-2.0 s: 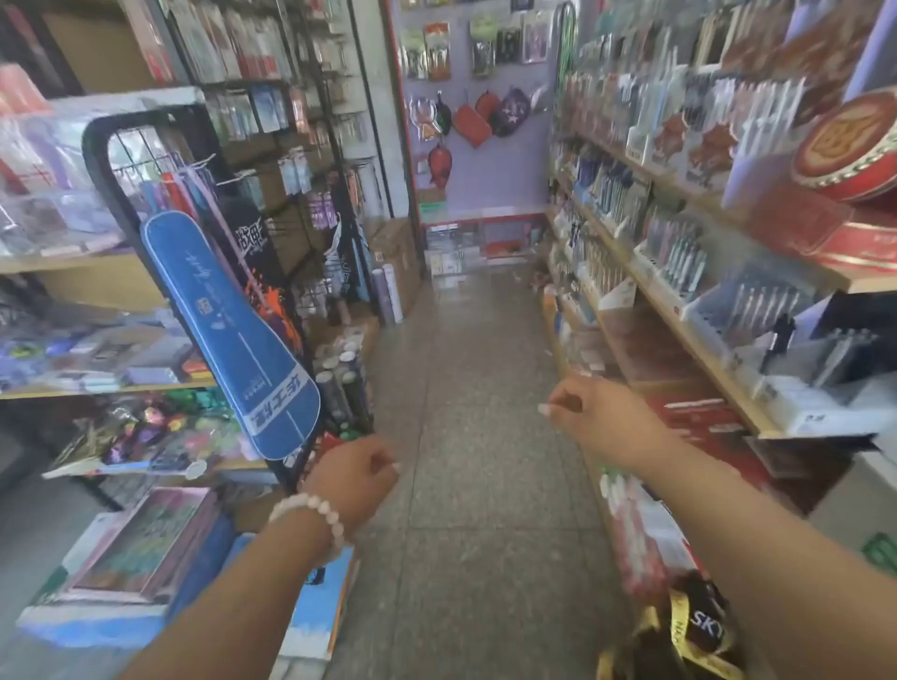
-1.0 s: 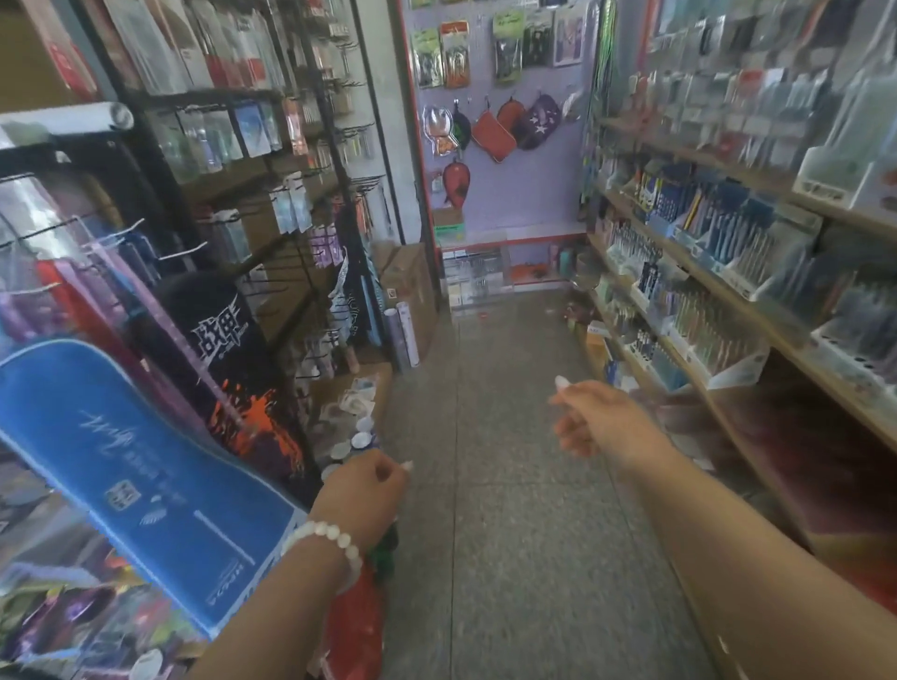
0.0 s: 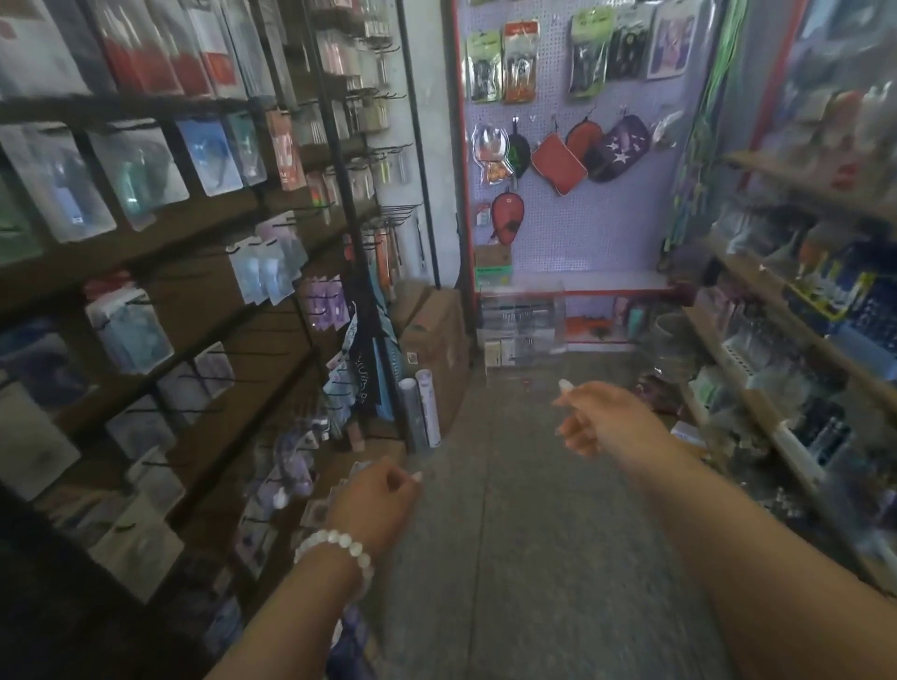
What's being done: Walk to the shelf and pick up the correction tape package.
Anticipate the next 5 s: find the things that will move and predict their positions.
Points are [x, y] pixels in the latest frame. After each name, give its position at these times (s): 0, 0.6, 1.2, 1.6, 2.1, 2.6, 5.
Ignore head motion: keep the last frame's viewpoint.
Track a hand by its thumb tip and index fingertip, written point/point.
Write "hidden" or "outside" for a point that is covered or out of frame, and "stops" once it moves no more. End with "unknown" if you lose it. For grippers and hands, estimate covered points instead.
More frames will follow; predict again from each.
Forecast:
white Deli pack with blue correction tape refill: hidden hidden hidden hidden [370, 385] [370, 385] [363, 447]
left hand: [414, 474]/[411, 495] [440, 326]/[437, 342] [412, 299]/[416, 306] [367, 299]/[371, 306] [358, 348]/[354, 356] [372, 379]/[367, 389] [366, 442]/[365, 450]
right hand: [558, 382]/[553, 406] [505, 268]/[504, 279] [454, 254]/[455, 259] [393, 251]/[397, 253] [361, 297]/[367, 299] [367, 340]/[374, 339] [360, 447]/[355, 445]

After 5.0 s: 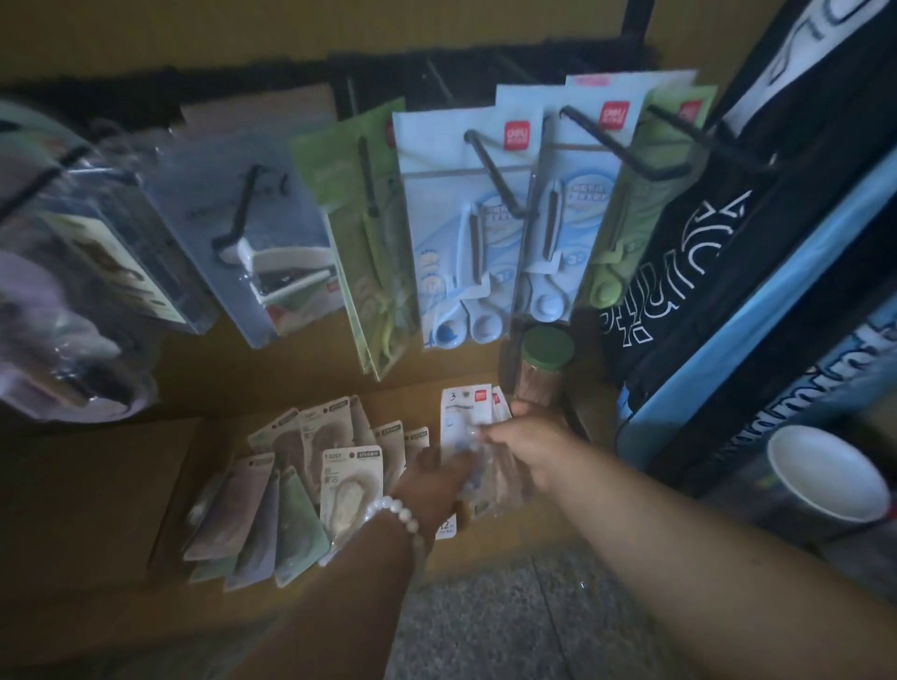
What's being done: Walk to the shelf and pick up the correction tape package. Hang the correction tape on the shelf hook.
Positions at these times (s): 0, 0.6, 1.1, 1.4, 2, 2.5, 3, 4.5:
white Deli pack with blue correction tape refill: [467, 446] [467, 430] [470, 261] hidden hidden hidden hidden hidden
white Deli pack with pink correction tape refill: [505, 437] [543, 441] [731, 85] hidden hidden hidden hidden hidden
white Deli pack with peach correction tape refill: hidden [512, 480] [583, 349] hidden hidden hidden hidden hidden
left hand: [483, 447]/[476, 453] [516, 448]/[505, 433] unknown
right hand: [469, 437]/[471, 417] [511, 413]/[485, 401] unknown

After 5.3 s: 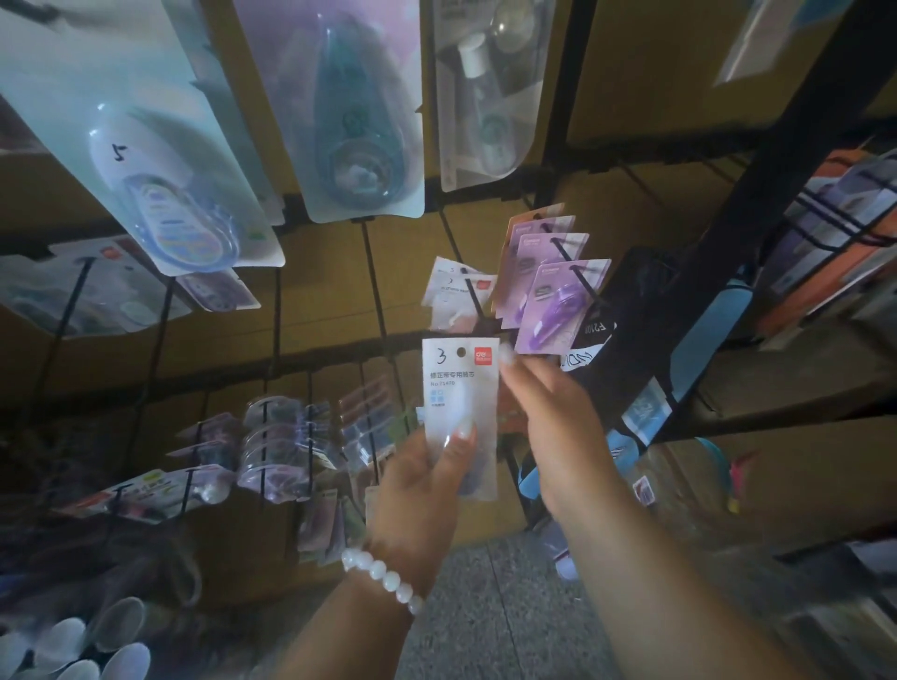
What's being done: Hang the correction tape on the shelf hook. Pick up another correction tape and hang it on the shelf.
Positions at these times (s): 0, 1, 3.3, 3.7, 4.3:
white Deli pack with blue correction tape refill: [461, 414] [489, 377] hidden hidden hidden
left hand: [470, 409]/[485, 420] [465, 326]/[473, 358] [405, 539]/[406, 530] [407, 530]/[403, 524] [405, 522]/[405, 519]
right hand: [492, 348]/[480, 373] [495, 321]/[495, 347] unknown

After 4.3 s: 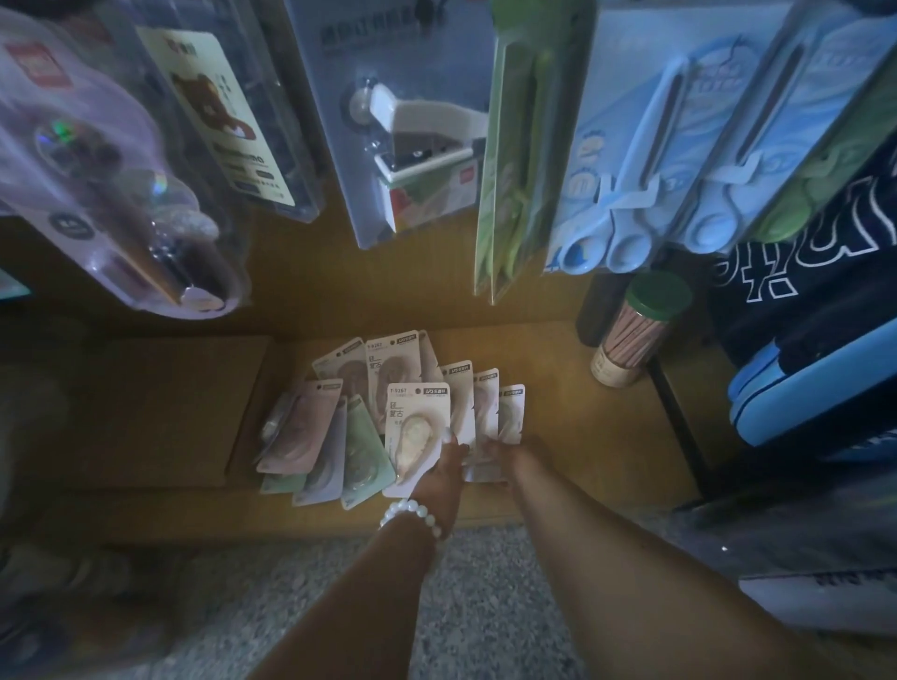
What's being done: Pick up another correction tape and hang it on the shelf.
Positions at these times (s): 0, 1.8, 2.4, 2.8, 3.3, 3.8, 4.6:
green 12m correction tape pack: [509, 426] [571, 426] [547, 393] [564, 368] [559, 361] [607, 363] [574, 384]
pink 12m correction tape pack: [486, 412] [542, 403] [511, 392] [511, 385] [505, 379] [539, 390] [512, 409]
beige 20m correction tape pack: [460, 404] [488, 424] [462, 420] [455, 414] [450, 411] [431, 401] [441, 368]
left hand: [462, 447]/[459, 446] [488, 423]/[486, 425] [475, 440]/[484, 416] [461, 434]/[469, 405] [463, 433]/[467, 397] [452, 417]/[446, 385] [489, 418]/[488, 386]
right hand: [474, 439]/[485, 445] [537, 442]/[538, 423] [522, 427]/[506, 395] [535, 403]/[524, 365] [522, 415]/[517, 360] [559, 391]/[556, 351] [538, 395]/[515, 365]

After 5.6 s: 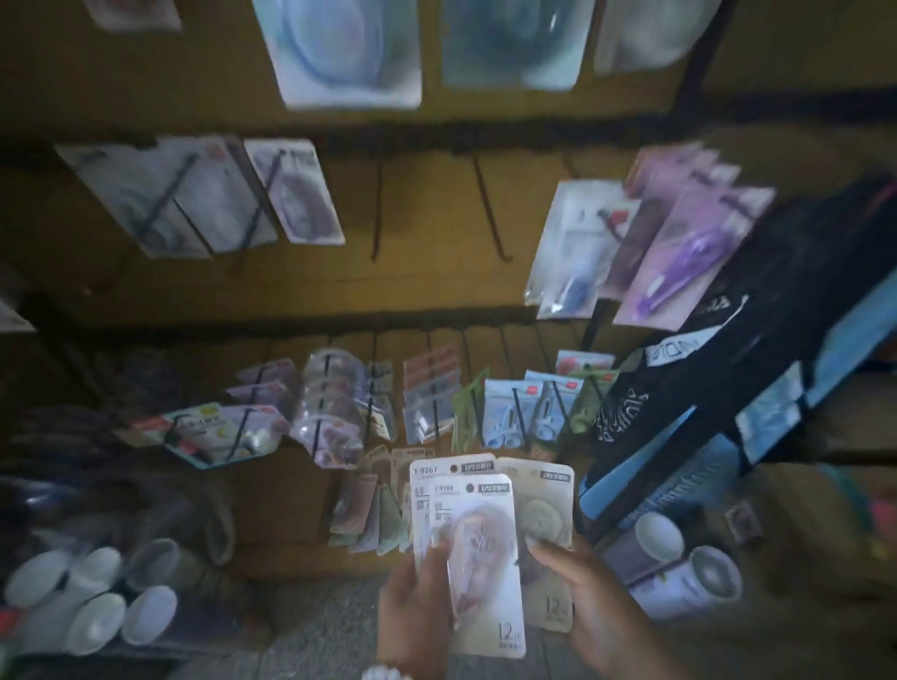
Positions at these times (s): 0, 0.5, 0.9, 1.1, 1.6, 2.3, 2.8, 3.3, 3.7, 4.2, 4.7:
green 12m correction tape pack: [542, 540] [605, 312] [538, 279] [509, 293] [507, 304] [514, 306] [499, 285] [482, 221] [488, 55] stops
pink 12m correction tape pack: [478, 564] [441, 336] [337, 284] [332, 302] [373, 312] [415, 318] [414, 320] [426, 275] [465, 269] [547, 230] [510, 265]
beige 20m correction tape pack: [425, 512] [360, 349] [284, 324] [281, 332] [316, 341] [336, 346] [336, 348] [354, 319] [381, 321] [377, 366] [381, 372]
left hand: [441, 528]/[459, 532] [382, 370]/[420, 382] [315, 341]/[352, 350] [310, 349]/[348, 359] [341, 356]/[374, 366] [364, 363]/[398, 370] [366, 365]/[401, 370] [381, 335]/[411, 341] [409, 342]/[430, 349] [328, 359]/[378, 366] [330, 366]/[384, 373]
right hand: [516, 550]/[501, 518] [562, 373]/[529, 344] [537, 290]/[521, 286] [517, 286]/[500, 297] [521, 316]/[518, 314] [524, 313]/[526, 318] [515, 284]/[518, 304] [504, 266]/[512, 287] [471, 320]/[482, 344] [552, 285]/[551, 286] [516, 285]/[523, 313]

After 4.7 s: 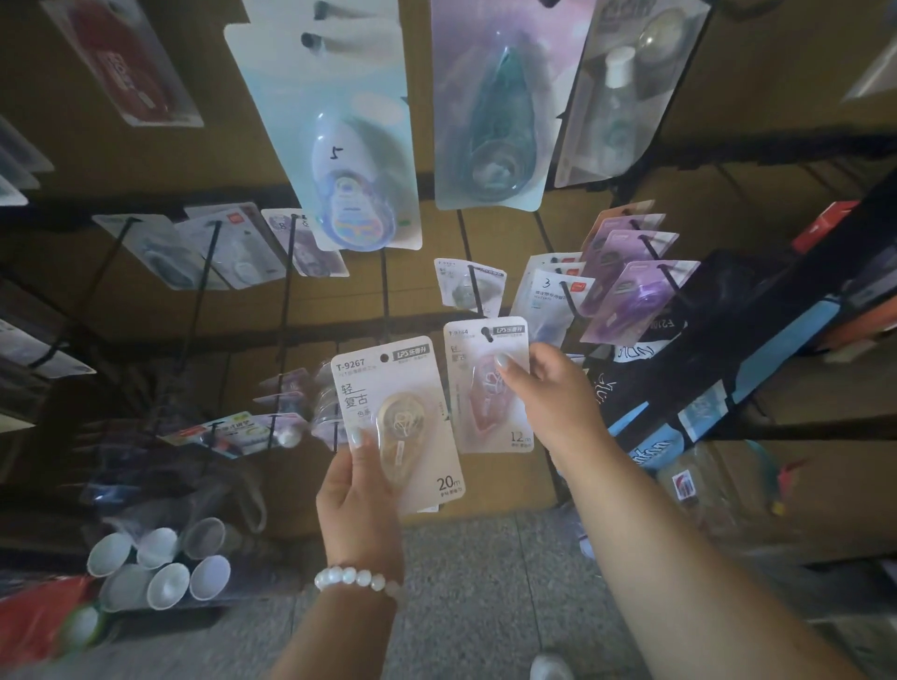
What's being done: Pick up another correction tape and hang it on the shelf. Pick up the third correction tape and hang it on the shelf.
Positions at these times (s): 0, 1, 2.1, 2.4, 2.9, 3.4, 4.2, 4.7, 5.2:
pink 12m correction tape pack: [489, 386] [490, 289] [490, 289] [490, 289] [490, 289] [490, 289] hidden hidden hidden
beige 20m correction tape pack: [398, 426] [491, 417] [483, 362] [477, 333] [472, 314] [472, 314] hidden hidden hidden
left hand: [361, 426]/[400, 429] [452, 392]/[471, 405] [443, 327]/[449, 347] [441, 303]/[438, 323] [429, 340]/[419, 357] [406, 487]/[408, 496] [413, 505]/[409, 500] [402, 502]/[401, 498] [403, 490]/[400, 491]
right hand: [496, 352]/[503, 364] [518, 359]/[516, 370] [504, 308]/[507, 322] [503, 287]/[506, 309] [513, 345]/[521, 358] [467, 482]/[470, 493] [440, 487]/[443, 501] [423, 489]/[433, 491] [430, 474]/[429, 476]

